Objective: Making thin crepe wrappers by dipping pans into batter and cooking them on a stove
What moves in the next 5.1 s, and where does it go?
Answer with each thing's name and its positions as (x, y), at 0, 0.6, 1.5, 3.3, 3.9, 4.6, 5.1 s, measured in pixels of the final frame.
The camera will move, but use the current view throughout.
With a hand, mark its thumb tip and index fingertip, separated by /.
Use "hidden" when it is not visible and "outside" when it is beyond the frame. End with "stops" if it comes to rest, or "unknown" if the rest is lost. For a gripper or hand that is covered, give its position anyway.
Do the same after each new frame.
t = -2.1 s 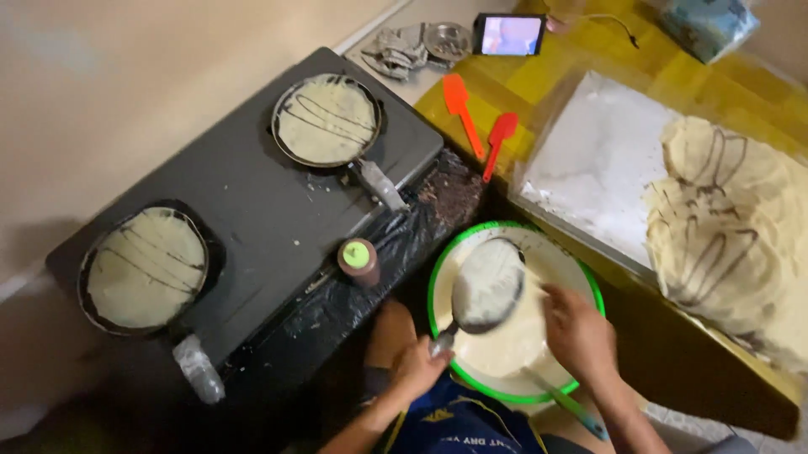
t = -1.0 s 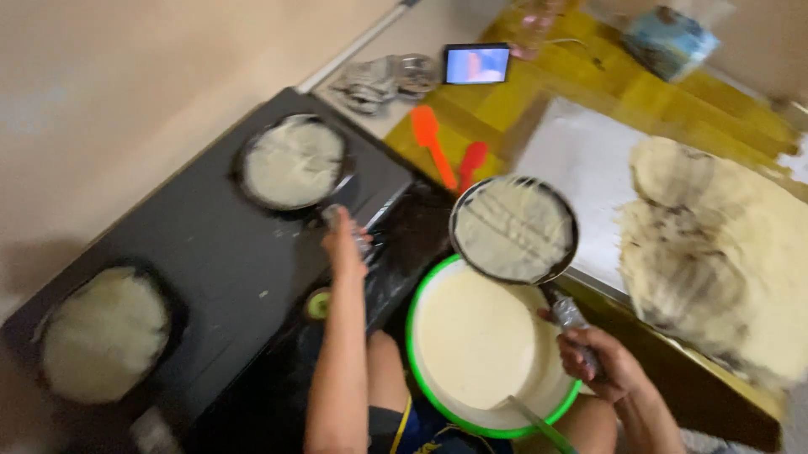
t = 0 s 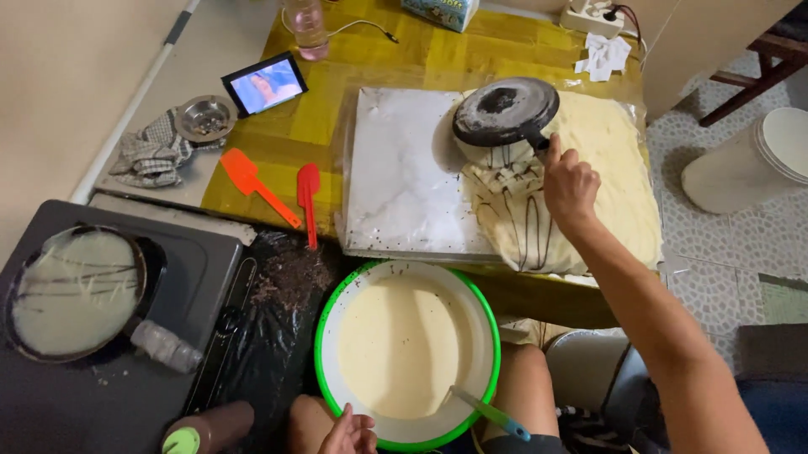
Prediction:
black crepe pan with foil-wrapped handle: (506, 112) (264, 258) (129, 414) outside (363, 379) (390, 357) (368, 357)
ladle with green and blue handle: (486, 410) (486, 410) (486, 410) (486, 410) (462, 370) (446, 392) (436, 374)
chocolate squeeze bottle with green cap: (208, 430) (208, 430) (286, 384) (229, 423) (210, 427) stops
left hand: (348, 407)/(370, 424) (370, 417)/(340, 362) outside outside outside (364, 426)/(362, 452) (348, 440)/outside
right hand: (560, 166)/(555, 132) (384, 339)/(373, 381) (272, 407)/(295, 356) outside/(239, 384) (503, 383)/(497, 376) (519, 423)/(511, 391) (510, 400)/(497, 376)

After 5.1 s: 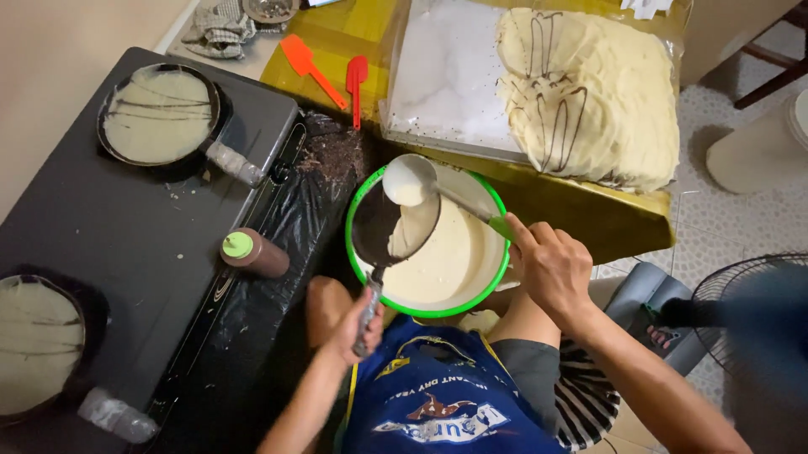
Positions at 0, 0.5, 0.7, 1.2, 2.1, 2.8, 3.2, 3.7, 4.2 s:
black crepe pan with foil-wrapped handle: (395, 221) (431, 200) (441, 236) (464, 234) (417, 227) (425, 234) (429, 237) (390, 245) (350, 249)
black crepe pan with foil-wrapped handle: (34, 347) (34, 347) (34, 347) (34, 347) (34, 347) (34, 347) (34, 347) (34, 347) (15, 337)
ladle with green and blue handle: (462, 203) (459, 226) (479, 221) (514, 222) (499, 261) (500, 282) (500, 294) stops
left hand: (369, 288)/(381, 312) (413, 277)/(418, 299) (411, 275)/(406, 301) (417, 313)/(411, 329) (379, 298)/(357, 297) (370, 306)/(346, 316) (375, 311)/(352, 319) (399, 314)/(395, 331) (317, 311)/(326, 325)
right hand: (520, 248)/(512, 222) (524, 274)/(510, 248) (521, 265)/(521, 240) (550, 269)/(554, 244) (530, 290)/(535, 277) (478, 262)/(489, 240) (503, 208)/(502, 204) (565, 287)/(575, 279) (76, 405)/(100, 415)

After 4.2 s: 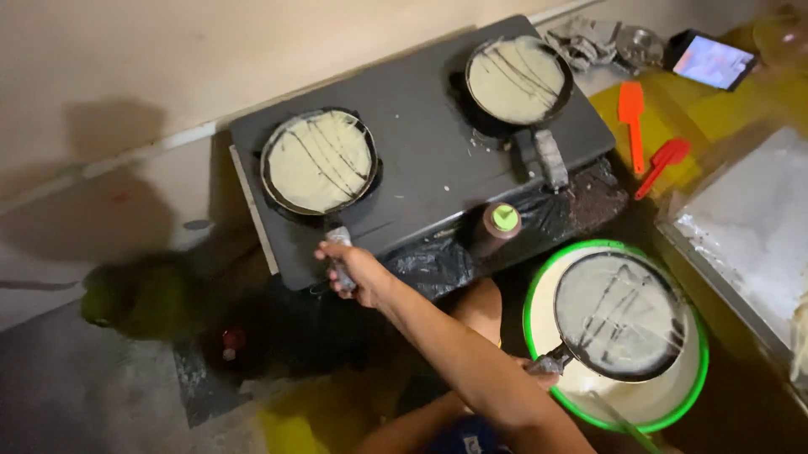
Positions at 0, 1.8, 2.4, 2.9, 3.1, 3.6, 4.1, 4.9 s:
black crepe pan with foil-wrapped handle: (620, 315) hidden (296, 179) stops
black crepe pan with foil-wrapped handle: (319, 163) outside (515, 209) (401, 219) (512, 281) (638, 391) (546, 259) (556, 303)
chocolate squeeze bottle with green cap: (497, 227) (497, 227) (516, 239) (532, 248) (626, 348) outside (704, 352) (490, 233)
right hand: (324, 239)/(322, 256) outside (567, 339)/(540, 339) (502, 252)/(530, 233) (594, 348)/(633, 324) outside/(705, 447) (678, 340)/(713, 332) (620, 438)/(622, 446)

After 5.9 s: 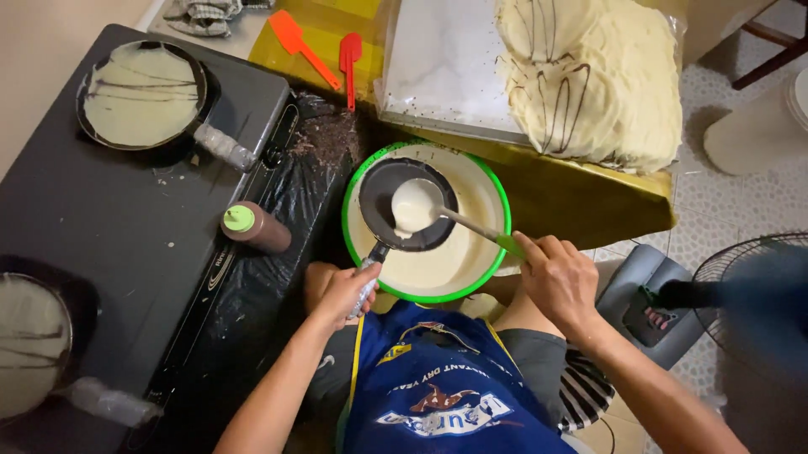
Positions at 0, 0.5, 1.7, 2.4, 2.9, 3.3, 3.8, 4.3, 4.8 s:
black crepe pan with foil-wrapped handle: (143, 96) (143, 96) (143, 96) (143, 96) (143, 96) (143, 96) (139, 95) (354, 37) outside
black crepe pan with foil-wrapped handle: (408, 206) (393, 208) (460, 220) (452, 213) (425, 218) (410, 216) (378, 176) (156, 100) (144, 105)
ladle with green and blue handle: (467, 223) (462, 192) (519, 211) (508, 212) (482, 273) (476, 272) (485, 276) (493, 279) (493, 279)
thin crepe with chocolate stripes: (141, 96) (141, 96) (141, 96) (141, 96) (141, 96) (141, 96) (136, 94) (345, 33) (460, 33)
left hand: (379, 264)/(375, 286) (376, 284)/(386, 303) (430, 303)/(425, 317) (420, 298)/(414, 305) (370, 290)/(358, 296) (380, 291)/(365, 299) (384, 266)/(383, 284) (233, 133)/(256, 145) (240, 184)/(290, 173)
right hand: (529, 264)/(520, 240) (526, 232)/(513, 209) (579, 258)/(566, 237) (557, 256)/(559, 233) (516, 289)/(511, 294) (475, 267)/(492, 260) (206, 134)/(203, 154) (427, 124)/(431, 142) (588, 109)/(594, 95)

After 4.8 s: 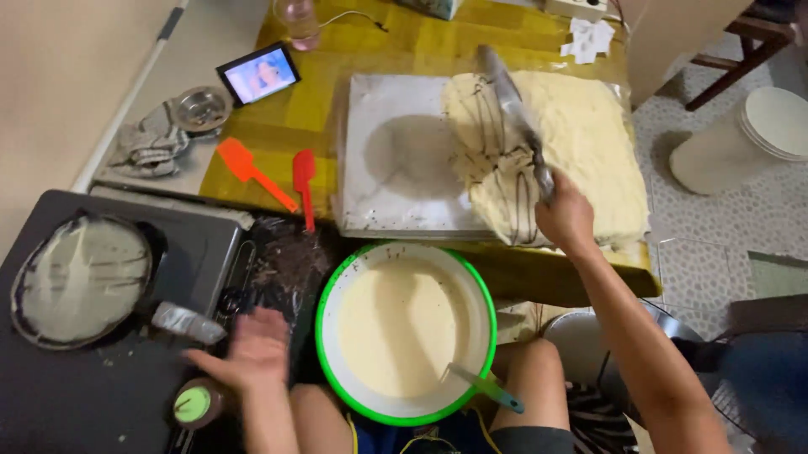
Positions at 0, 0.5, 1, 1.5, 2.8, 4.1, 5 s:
black crepe pan with foil-wrapped handle: (510, 103) (505, 95) (374, 142) (416, 26) (546, 29) (435, 44) (500, 47)
thin crepe with chocolate stripes: (400, 172) (485, 144) (490, 127) (485, 110) (502, 101) (448, 164) (445, 169)
left hand: (190, 357)/(247, 324) (375, 377)/(394, 370) (414, 305)/(389, 282) (448, 144)/(429, 145) (478, 131)/(466, 113) (422, 137)/(404, 119) (447, 136)/(441, 126)
right hand: (546, 206)/(549, 189) (556, 167)/(562, 140) (433, 236)/(426, 253) (504, 105)/(515, 91) (520, 125)/(517, 116) (546, 136)/(531, 134) (459, 145)/(465, 143)

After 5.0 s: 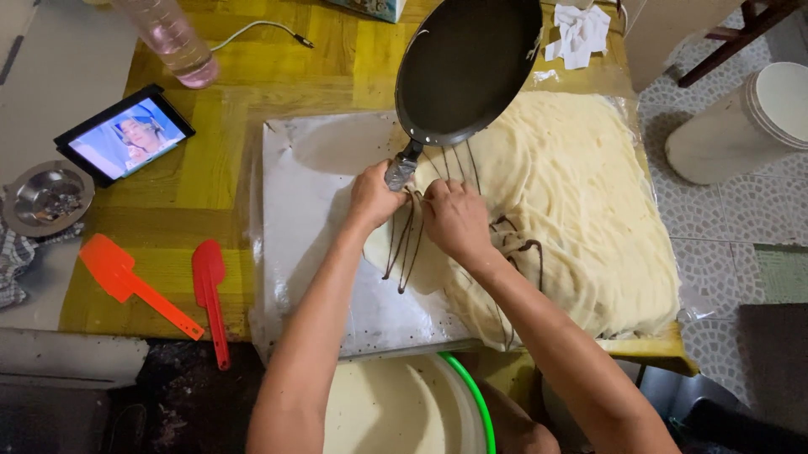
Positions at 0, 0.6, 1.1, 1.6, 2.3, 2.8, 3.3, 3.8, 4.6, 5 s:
black crepe pan with foil-wrapped handle: (468, 66) (506, 37) (362, 106) outside outside outside outside outside outside outside
thin crepe with chocolate stripes: (410, 240) (456, 215) (463, 202) stops
left hand: (408, 194)/(399, 180) (435, 177)/(421, 142) (411, 283)/(392, 258) outside outside outside outside outside outside outside
right hand: (426, 205)/(433, 201) (501, 176)/(498, 144) (468, 359)/(460, 347) outside outside outside outside outside outside outside

